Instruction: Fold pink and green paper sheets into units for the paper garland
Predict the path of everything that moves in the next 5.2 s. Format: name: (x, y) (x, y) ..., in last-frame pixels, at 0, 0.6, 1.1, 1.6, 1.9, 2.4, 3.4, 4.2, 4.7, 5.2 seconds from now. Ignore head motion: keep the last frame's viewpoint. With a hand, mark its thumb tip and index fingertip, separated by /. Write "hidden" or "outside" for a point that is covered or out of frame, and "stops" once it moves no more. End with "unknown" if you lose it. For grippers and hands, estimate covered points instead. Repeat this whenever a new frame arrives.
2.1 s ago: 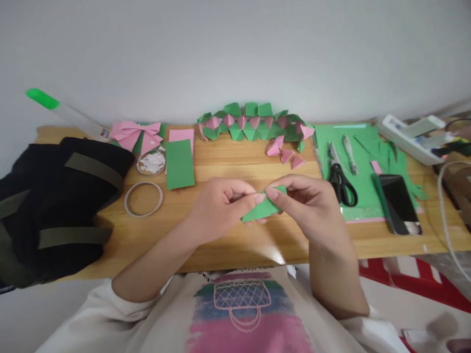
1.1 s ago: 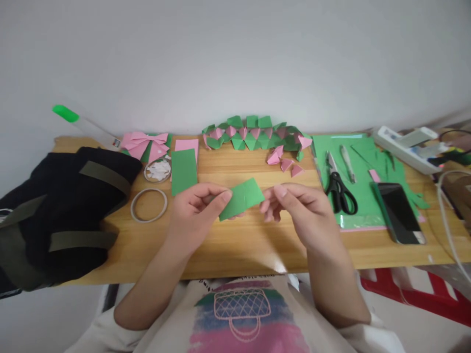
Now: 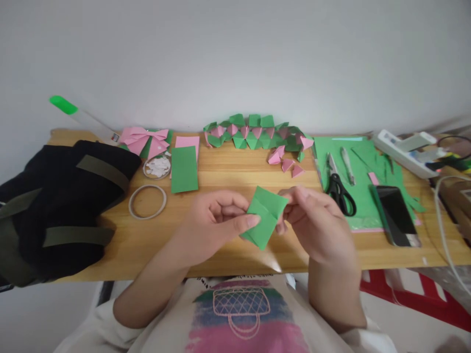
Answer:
small folded green paper unit: (263, 217) (254, 228) (252, 213) (246, 211) (244, 221) (244, 229) (252, 204) (233, 215) (256, 130) (261, 140)
left hand: (263, 219)/(258, 220) (258, 222)/(254, 210) (264, 225)/(263, 207) (261, 222)/(256, 210) (256, 233)/(258, 206) (252, 206)/(249, 218) (246, 201)/(247, 210) (246, 195)/(244, 198) (243, 130)/(243, 145) (231, 134)/(237, 122)
right hand: (288, 194)/(279, 215) (256, 227)/(267, 244) (267, 205)/(268, 235) (256, 209)/(270, 233) (249, 222)/(276, 241) (250, 224)/(258, 235) (252, 193)/(252, 205) (235, 205)/(245, 213) (264, 135)/(266, 142) (289, 149)/(268, 131)

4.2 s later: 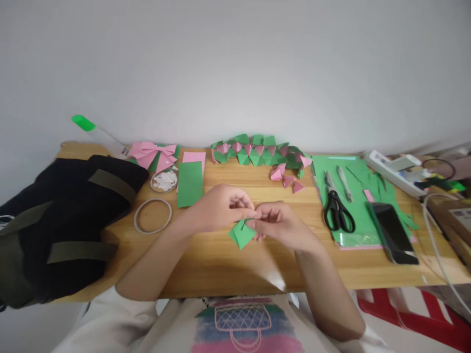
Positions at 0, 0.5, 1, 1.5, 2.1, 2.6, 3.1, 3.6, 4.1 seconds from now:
left hand: (255, 213)/(252, 215) (259, 160)/(257, 172) (249, 164)/(256, 155) (264, 179)/(283, 153) (264, 176)/(264, 185) (264, 178)/(262, 193) (266, 177)/(264, 204) (269, 170)/(267, 191) (265, 171)/(262, 187)
right hand: (246, 223)/(254, 230) (277, 166)/(279, 171) (301, 180)/(289, 171) (285, 176)/(274, 169) (278, 181)/(271, 181) (268, 182)/(280, 194) (262, 193)/(276, 196) (267, 184)/(286, 197) (268, 176)/(279, 196)

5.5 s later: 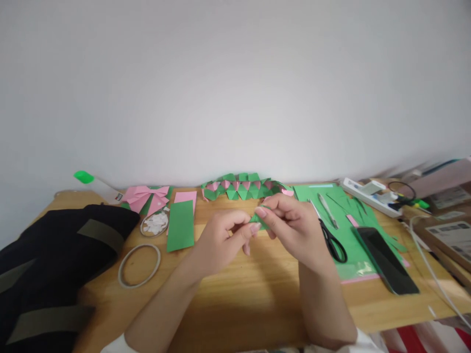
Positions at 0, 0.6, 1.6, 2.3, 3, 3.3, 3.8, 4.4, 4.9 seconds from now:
small folded green paper unit: (258, 221) (275, 226) (267, 227) (267, 227) (267, 227) (267, 227) (267, 227) (267, 227) hidden
stack of green paper rectangles: (180, 226) (180, 226) (182, 222) (242, 225) (257, 253) (257, 249) (226, 222) (182, 224) (182, 222)
green paper sheet: hidden hidden hidden hidden hidden hidden (245, 235) (270, 195) (262, 203)
left hand: (257, 223)/(248, 244) (266, 229)/(261, 224) (173, 233)/(169, 241) (210, 221)/(217, 226) (241, 249)/(270, 210) (242, 249)/(270, 210) (256, 255)/(242, 200) (187, 199)/(183, 194) (190, 198)/(184, 185)
right hand: (255, 207)/(260, 219) (330, 185)/(321, 196) (260, 202)/(262, 217) (250, 217)/(248, 228) (270, 240)/(252, 249) (269, 237)/(253, 248) (252, 223)/(253, 237) (292, 187)/(294, 203) (286, 190)/(290, 208)

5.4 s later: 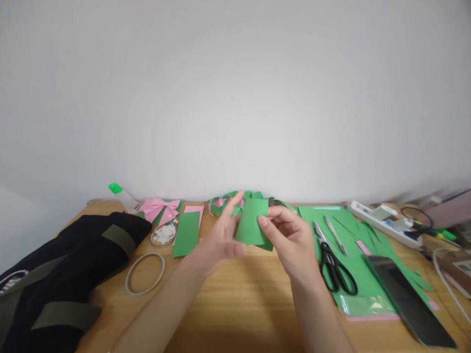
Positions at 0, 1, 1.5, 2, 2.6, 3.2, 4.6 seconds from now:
green paper sheet: (255, 224) (218, 216) (225, 235) (219, 230) (227, 233) (229, 240) (229, 241)
left hand: (256, 242)/(244, 191) (222, 215)/(205, 187) (210, 206)/(210, 214) (202, 207)/(205, 210) (223, 217)/(226, 210) (225, 221)/(228, 215) (218, 214)/(230, 213)
right hand: (258, 219)/(260, 220) (235, 217)/(232, 228) (239, 221)/(244, 251) (247, 224)/(239, 220) (250, 220)/(247, 217) (247, 225)/(249, 218) (243, 219)/(245, 220)

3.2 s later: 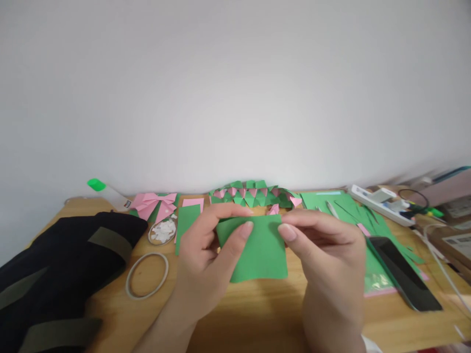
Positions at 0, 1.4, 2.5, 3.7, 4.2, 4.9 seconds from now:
green paper sheet: (256, 248) (254, 248) (254, 232) (252, 233) (252, 233) (257, 231)
left hand: (245, 223)/(250, 217) (237, 215)/(250, 213) (250, 215)/(244, 206) (239, 207)/(241, 206) (236, 206)/(241, 206) (235, 206)/(232, 204)
right hand: (273, 227)/(281, 220) (269, 221)/(273, 222) (264, 216)/(276, 234) (267, 226)/(273, 240) (267, 220)/(275, 237) (274, 219)/(286, 238)

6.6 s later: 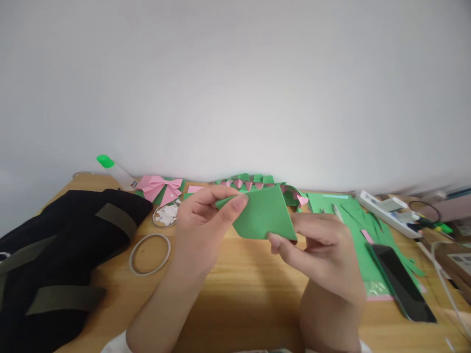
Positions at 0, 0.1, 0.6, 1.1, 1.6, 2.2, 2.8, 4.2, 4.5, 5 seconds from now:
green paper sheet: (261, 214) (261, 218) (263, 225) (263, 223) (270, 229) (277, 218) (284, 221) (274, 233) (286, 249) (274, 232)
left hand: (248, 194)/(241, 195) (248, 197)/(244, 198) (259, 213)/(265, 217) (253, 211)/(262, 216) (263, 220)/(272, 225) (235, 190)/(239, 194) (279, 265)/(270, 206) (259, 206)/(259, 205) (253, 207)/(268, 201) (260, 213)/(274, 208)
right hand: (271, 233)/(284, 258) (266, 239)/(284, 265) (277, 219)/(276, 219) (298, 219)/(298, 226) (283, 228)/(284, 233) (302, 204)/(307, 210) (306, 193)/(302, 200) (282, 208)/(278, 199) (284, 212)/(280, 205) (302, 214)/(283, 203)

